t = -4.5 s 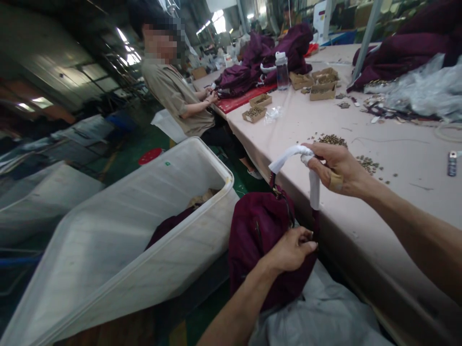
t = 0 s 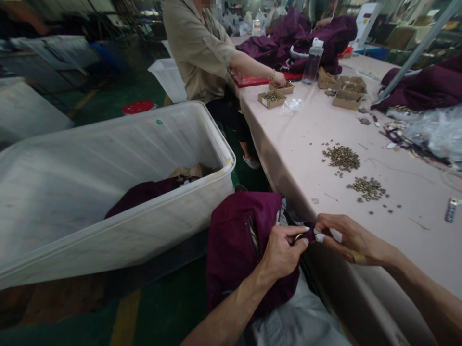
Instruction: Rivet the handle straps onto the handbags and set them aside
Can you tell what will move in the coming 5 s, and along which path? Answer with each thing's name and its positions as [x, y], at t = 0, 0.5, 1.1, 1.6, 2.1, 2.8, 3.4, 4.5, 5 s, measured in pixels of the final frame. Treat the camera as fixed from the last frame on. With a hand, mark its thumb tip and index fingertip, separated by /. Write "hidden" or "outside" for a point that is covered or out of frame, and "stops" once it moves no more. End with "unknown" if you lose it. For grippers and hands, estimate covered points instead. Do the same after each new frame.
left hand: [308, 242]/[313, 235] [310, 247]/[315, 241] [312, 249]/[318, 243] [314, 248]/[315, 245] [321, 251]/[318, 251] [322, 253]/[318, 252] [318, 251]/[312, 249] [319, 252]/[320, 245] [317, 246]/[322, 244]
right hand: [324, 239]/[322, 239] [323, 239]/[324, 241] [322, 244]/[319, 244] [324, 244]/[321, 242] [329, 243]/[325, 240] [326, 247]/[321, 240] [325, 245]/[319, 237] [337, 250]/[327, 245] [334, 250]/[327, 246]

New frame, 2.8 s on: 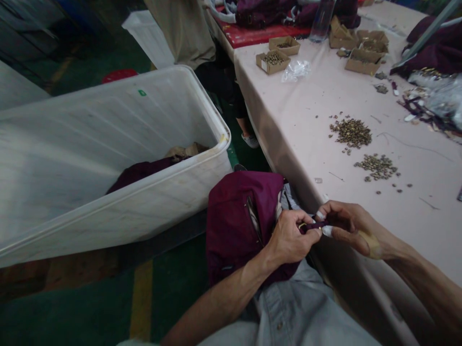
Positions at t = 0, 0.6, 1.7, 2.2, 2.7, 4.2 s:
purple handbag with white-wrapped handle: [243, 225] [242, 222] [239, 226] [237, 231] [236, 232] [241, 222]
left hand: [321, 235]/[317, 234] [317, 233]/[312, 232] [319, 234]/[319, 226] [317, 229]/[322, 226] [325, 239]/[331, 232] [322, 232]/[329, 230]
right hand: [327, 230]/[322, 222] [325, 228]/[319, 219] [337, 232]/[329, 228] [335, 233]/[329, 229] [330, 236]/[330, 232] [341, 227]/[330, 224]

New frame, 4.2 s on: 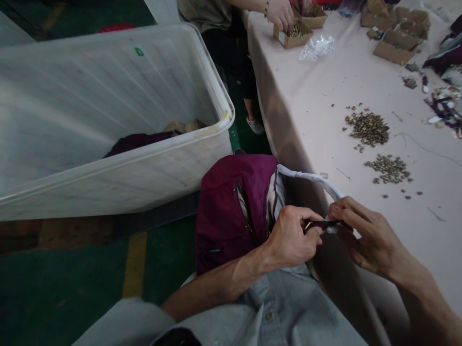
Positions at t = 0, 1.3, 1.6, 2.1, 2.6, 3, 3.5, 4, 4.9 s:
purple handbag with white-wrapped handle: [235, 210] [229, 216] [229, 215] [228, 214] [231, 212] [232, 214] [233, 214] [234, 215] [231, 218]
left hand: [321, 231]/[328, 230] [315, 223]/[313, 224] [312, 218]/[309, 223] [311, 218]/[309, 221] [309, 233]/[310, 226] [310, 236]/[313, 228] [313, 239]/[315, 233] [314, 247]/[317, 236] [311, 247]/[309, 234]
right hand: [342, 228]/[331, 224] [328, 227]/[325, 224] [339, 222]/[331, 214] [385, 194]/[381, 194] [360, 225]/[358, 221] [327, 236]/[318, 235] [328, 236]/[322, 236] [330, 239]/[316, 230] [319, 241]/[312, 231]

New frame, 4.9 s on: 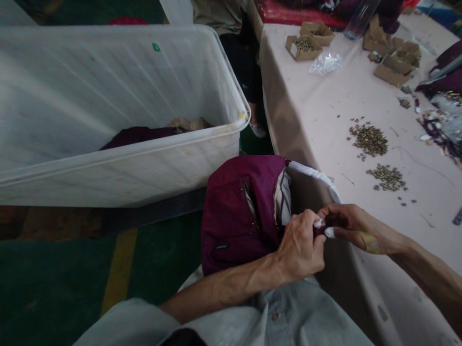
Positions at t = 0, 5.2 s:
purple handbag with white-wrapped handle: [137, 136] [143, 162]
left hand: [322, 241]/[321, 228] [173, 169]/[172, 163]

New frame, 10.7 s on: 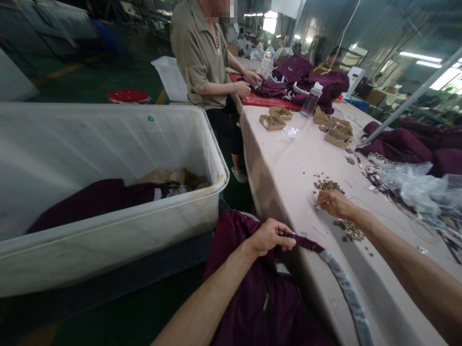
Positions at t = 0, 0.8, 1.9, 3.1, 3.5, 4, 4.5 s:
purple handbag with white-wrapped handle: [256, 293] [265, 312] [268, 311] [271, 310] [272, 310] stops
right hand: [325, 206]/[324, 210] [317, 246]/[311, 241] [308, 252]/[307, 253] [307, 252]/[306, 254] [310, 254]/[304, 252] [316, 254]/[312, 250] [313, 251]/[306, 249]

